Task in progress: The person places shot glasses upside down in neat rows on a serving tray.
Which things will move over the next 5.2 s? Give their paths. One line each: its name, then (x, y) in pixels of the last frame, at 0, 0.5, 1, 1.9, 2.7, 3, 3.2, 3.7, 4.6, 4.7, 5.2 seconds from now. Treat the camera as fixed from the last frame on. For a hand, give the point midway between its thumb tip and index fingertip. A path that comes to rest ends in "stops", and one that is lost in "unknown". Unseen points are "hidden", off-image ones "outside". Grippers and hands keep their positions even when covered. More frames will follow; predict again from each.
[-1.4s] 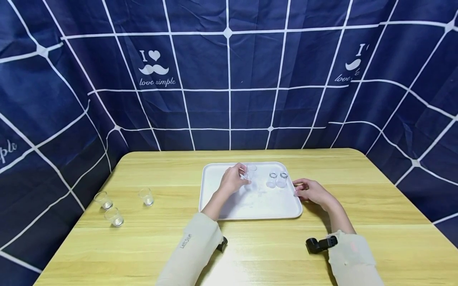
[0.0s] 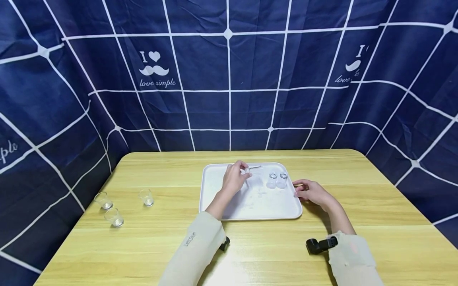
clear shot glass: (254, 171) (255, 173) (259, 177) (261, 179) stops
left hand: (257, 171) (266, 170) (271, 172) (274, 175) (274, 176) (270, 172) (261, 167) (225, 161) (158, 179) (154, 182) (152, 190)

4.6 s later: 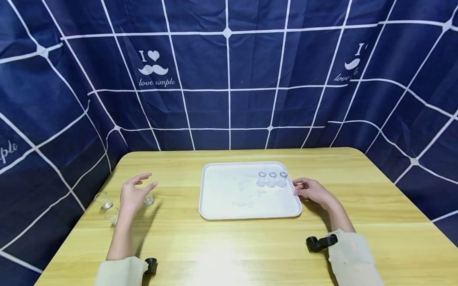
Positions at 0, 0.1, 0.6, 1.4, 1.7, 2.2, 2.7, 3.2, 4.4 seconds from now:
clear shot glass: (147, 197) (147, 197) (147, 197) (150, 196) (152, 195) (155, 193) (165, 187) (182, 178) (225, 170)
left hand: (158, 179) (154, 181) (152, 189) (158, 201) (159, 201) (162, 199) (173, 192) (190, 184) (233, 177)

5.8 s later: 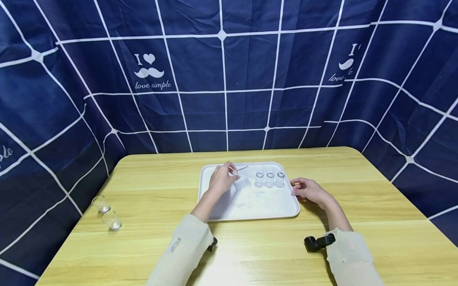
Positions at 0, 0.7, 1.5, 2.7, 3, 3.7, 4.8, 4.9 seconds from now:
clear shot glass: (240, 172) (246, 174) (249, 179) stops
left hand: (244, 175) (257, 169) (260, 174) (260, 175) (254, 172) (208, 165) (107, 203) (106, 206)

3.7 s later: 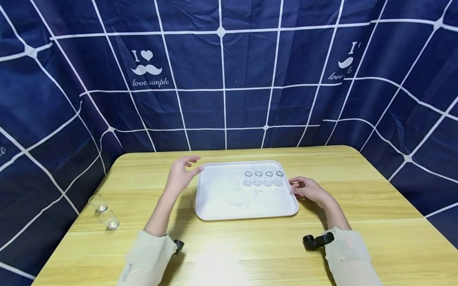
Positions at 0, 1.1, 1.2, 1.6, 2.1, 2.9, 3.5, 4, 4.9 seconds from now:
left hand: (206, 163) (104, 203) (103, 205) (109, 212) (114, 220) (117, 227) stops

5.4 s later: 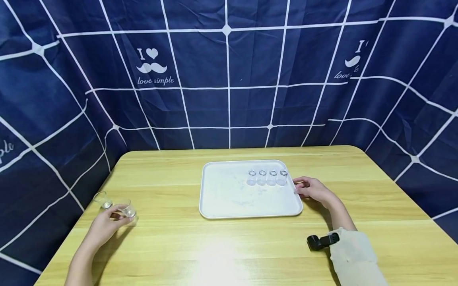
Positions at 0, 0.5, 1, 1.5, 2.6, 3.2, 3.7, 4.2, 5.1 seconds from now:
clear shot glass: (127, 210) (147, 194) (168, 181) (188, 173) (224, 169) (233, 173) (234, 170) (237, 172) (241, 178)
left hand: (135, 214) (156, 198) (176, 186) (196, 178) (231, 174) (235, 175) (237, 169) (246, 169) (251, 175)

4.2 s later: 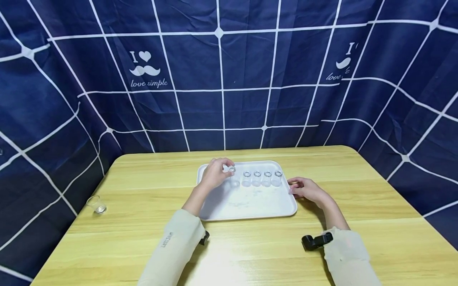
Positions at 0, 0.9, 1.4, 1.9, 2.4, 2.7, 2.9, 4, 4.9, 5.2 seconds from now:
left hand: (240, 170) (246, 176) (246, 177) (243, 173) (206, 163) (175, 163) (151, 165) (98, 196) (106, 209) (104, 212)

